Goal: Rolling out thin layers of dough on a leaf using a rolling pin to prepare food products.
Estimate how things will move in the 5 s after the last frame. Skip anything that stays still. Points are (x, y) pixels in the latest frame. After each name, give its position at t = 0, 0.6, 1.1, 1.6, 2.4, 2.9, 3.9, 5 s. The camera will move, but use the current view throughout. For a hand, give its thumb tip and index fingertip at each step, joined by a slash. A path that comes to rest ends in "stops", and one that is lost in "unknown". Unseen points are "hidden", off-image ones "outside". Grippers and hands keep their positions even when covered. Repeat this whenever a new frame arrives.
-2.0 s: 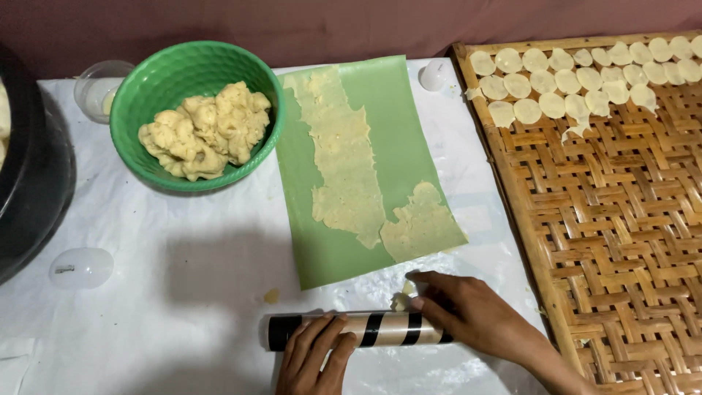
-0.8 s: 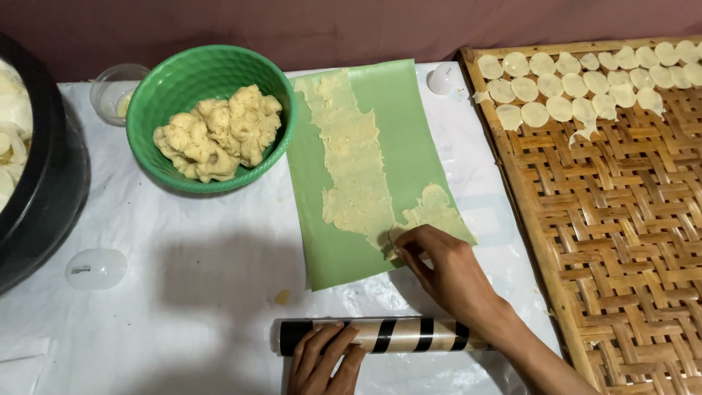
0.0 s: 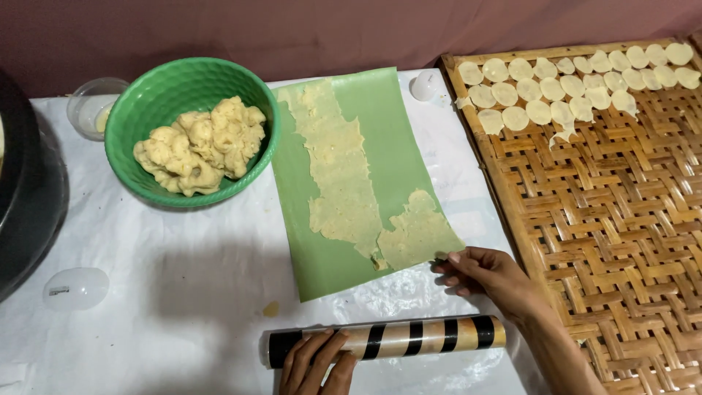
black-striped rolling pin: (385, 340) (380, 344) (383, 342) (388, 332) (380, 326) (382, 331) (383, 339) (383, 339)
pinch of dough: hidden hidden hidden hidden hidden (279, 123) (382, 262) (382, 263)
left hand: (343, 355)/(353, 355) (342, 353)/(353, 356) (345, 355)/(353, 354) (359, 336)/(357, 325) (352, 338)/(359, 321) (352, 352)/(347, 328) (365, 270)/(381, 249) (387, 277)/(382, 256)
right hand: (451, 257)/(437, 262) (417, 268)/(403, 251) (380, 250)/(385, 250) (246, 159)/(263, 152) (255, 139)/(249, 139) (274, 123)/(273, 123) (396, 264)/(381, 250) (394, 274)/(380, 257)

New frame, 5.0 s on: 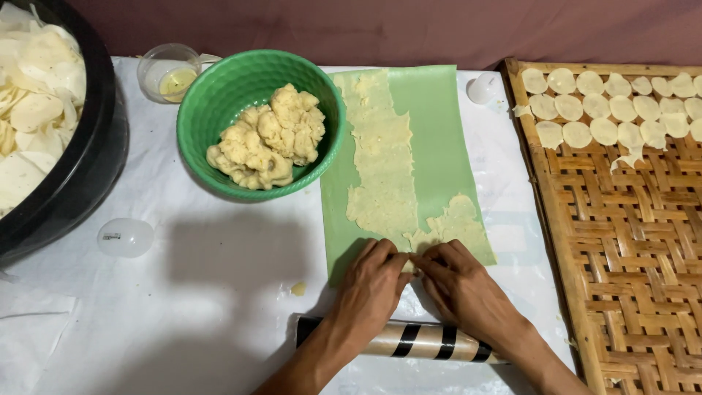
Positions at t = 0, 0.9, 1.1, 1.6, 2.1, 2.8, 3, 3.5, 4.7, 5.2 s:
pinch of dough: hidden hidden hidden hidden hidden hidden hidden (320, 112) (390, 261) (388, 262)
left hand: (411, 279)/(409, 257) (388, 267)/(407, 261) (395, 271)/(405, 260) (397, 257)/(395, 264) (357, 239)/(359, 226) (361, 246)/(364, 231) (362, 248)/(365, 231) (357, 247)/(360, 233) (380, 262)/(388, 255) (381, 269)/(391, 255)
right hand: (421, 277)/(408, 258) (421, 270)/(409, 254) (423, 269)/(410, 241) (430, 269)/(413, 240) (298, 152)/(288, 121) (278, 120)/(282, 120) (282, 132)/(275, 121) (313, 113)/(320, 108) (411, 273)/(394, 256) (402, 271)/(393, 255)

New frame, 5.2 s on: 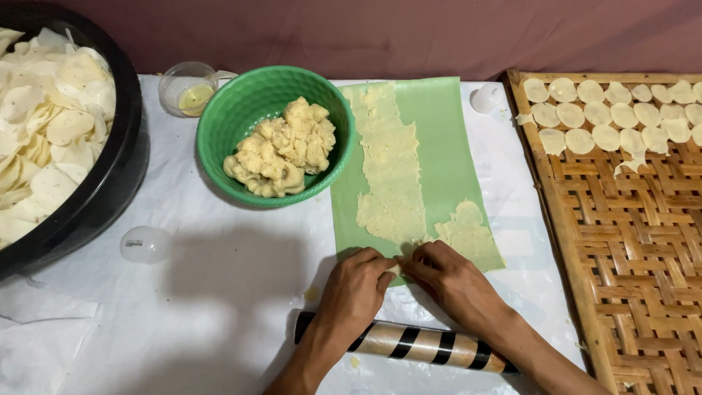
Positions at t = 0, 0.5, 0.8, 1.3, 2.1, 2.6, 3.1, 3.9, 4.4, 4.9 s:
black-striped rolling pin: (408, 343) (408, 343) (408, 343) (402, 360) (401, 267) (399, 272) (400, 254) (399, 256) (402, 268) (403, 264)
left hand: (390, 274)/(399, 260) (391, 271)/(390, 271) (390, 270)/(393, 271) (380, 381)/(361, 347) (379, 285)/(379, 250) (387, 292)/(381, 255) (376, 242)/(370, 205) (389, 273)/(372, 239) (383, 241)/(376, 206) (382, 249)/(373, 212)
right hand: (410, 276)/(401, 261) (429, 281)/(401, 259) (427, 277)/(411, 268) (446, 382)/(449, 354) (434, 278)/(448, 252) (433, 286)/(444, 253) (442, 240)/(442, 213) (440, 271)/(444, 229) (445, 263)/(447, 239) (450, 249)/(442, 212)

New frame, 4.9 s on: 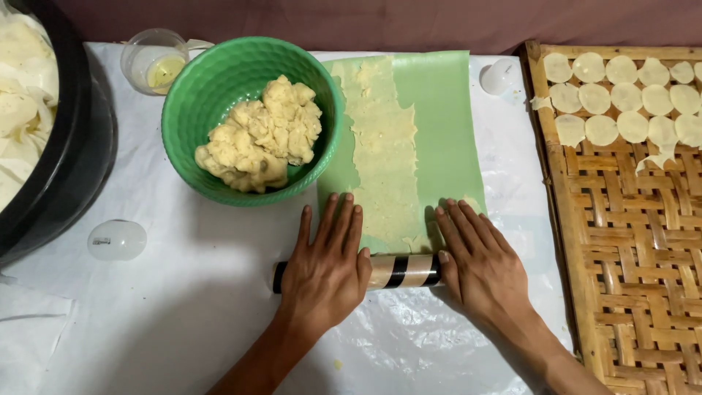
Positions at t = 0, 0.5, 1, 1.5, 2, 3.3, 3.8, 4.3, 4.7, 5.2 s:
black-striped rolling pin: (388, 271) (392, 282) (387, 332) (393, 288) (393, 254) (400, 297) (390, 341) (367, 367) (364, 363) (363, 360)
thin torn dough scrap: hidden hidden hidden hidden hidden hidden (405, 300) (400, 303) (388, 298) (374, 328)
left hand: (368, 249)/(360, 207) (373, 300)/(363, 255) (340, 340)/(362, 320) (366, 300)/(373, 271) (376, 231)/(374, 196) (392, 311)/(377, 264) (372, 361)/(356, 320) (350, 383)/(345, 350) (348, 381)/(343, 343) (352, 376)/(345, 342)
right hand: (444, 250)/(438, 208) (447, 301)/(445, 260) (448, 346)/(451, 310) (452, 301)/(447, 259) (446, 219)/(447, 186) (467, 315)/(472, 276) (459, 370)/(471, 348) (394, 314)/(426, 317) (397, 303)/(401, 294) (388, 336)/(392, 329)

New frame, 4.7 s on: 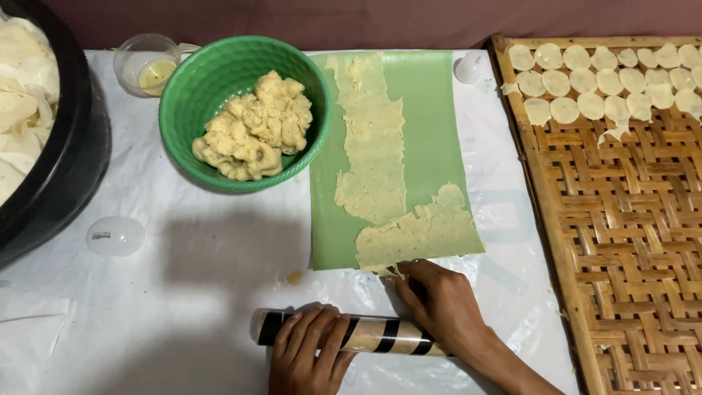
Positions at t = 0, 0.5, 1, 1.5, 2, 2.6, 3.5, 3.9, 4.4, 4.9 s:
black-striped rolling pin: (367, 334) (367, 332) (366, 333) (370, 309) (343, 222) (352, 208) (369, 208) (361, 186) (378, 217) (383, 257)
green banana leaf with flattened dough: (389, 159) (389, 159) (389, 159) (389, 159) (389, 159) (394, 158) (411, 161) stops
thin torn dough scrap: (386, 272) (375, 297) (338, 247) (331, 242) (331, 242) (331, 242) (331, 242) (371, 237) (370, 257) hidden
left hand: (354, 351)/(346, 318) (358, 347)/(349, 317) (358, 346)/(347, 315) (352, 326)/(339, 292) (324, 250)/(307, 214) (354, 257)/(316, 244) (354, 233)/(340, 204) (344, 222)/(325, 189) (356, 244)/(342, 218) (369, 260)/(352, 227)
right hand: (394, 279)/(398, 272) (389, 306)/(392, 301) (343, 246)/(351, 236) (481, 221)/(485, 201) (420, 246)/(426, 215) (489, 225)/(474, 228) (416, 244)/(420, 226) (373, 240)/(378, 233) (393, 277)/(379, 256) (417, 244)/(421, 199)

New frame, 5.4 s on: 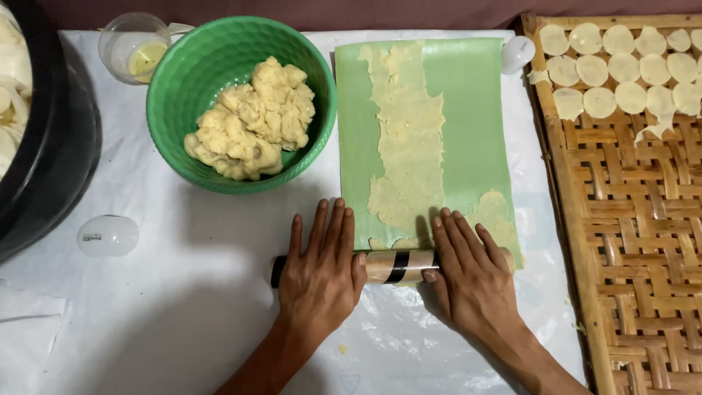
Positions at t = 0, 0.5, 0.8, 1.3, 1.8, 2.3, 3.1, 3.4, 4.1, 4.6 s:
black-striped rolling pin: (388, 267) (388, 299) (387, 341) (417, 273) (413, 272) (414, 255) (410, 237) (414, 268) (412, 237) (414, 189)
left hand: (362, 253)/(349, 209) (355, 323)/(352, 288) (345, 345)/(354, 329) (406, 282)/(379, 265) (393, 262)/(379, 219) (387, 225)/(376, 181) (381, 187)/(363, 138) (388, 257)/(376, 210) (382, 211)/(374, 165) (387, 127)/(360, 80)
right hand: (429, 268)/(434, 219) (436, 335)/(437, 297) (441, 365)/(450, 325) (476, 254)/(468, 224) (473, 259)/(476, 216) (475, 223)/(472, 183) (470, 177)/(490, 129) (469, 252)/(486, 203) (454, 205)/(453, 158) (459, 114)/(486, 70)

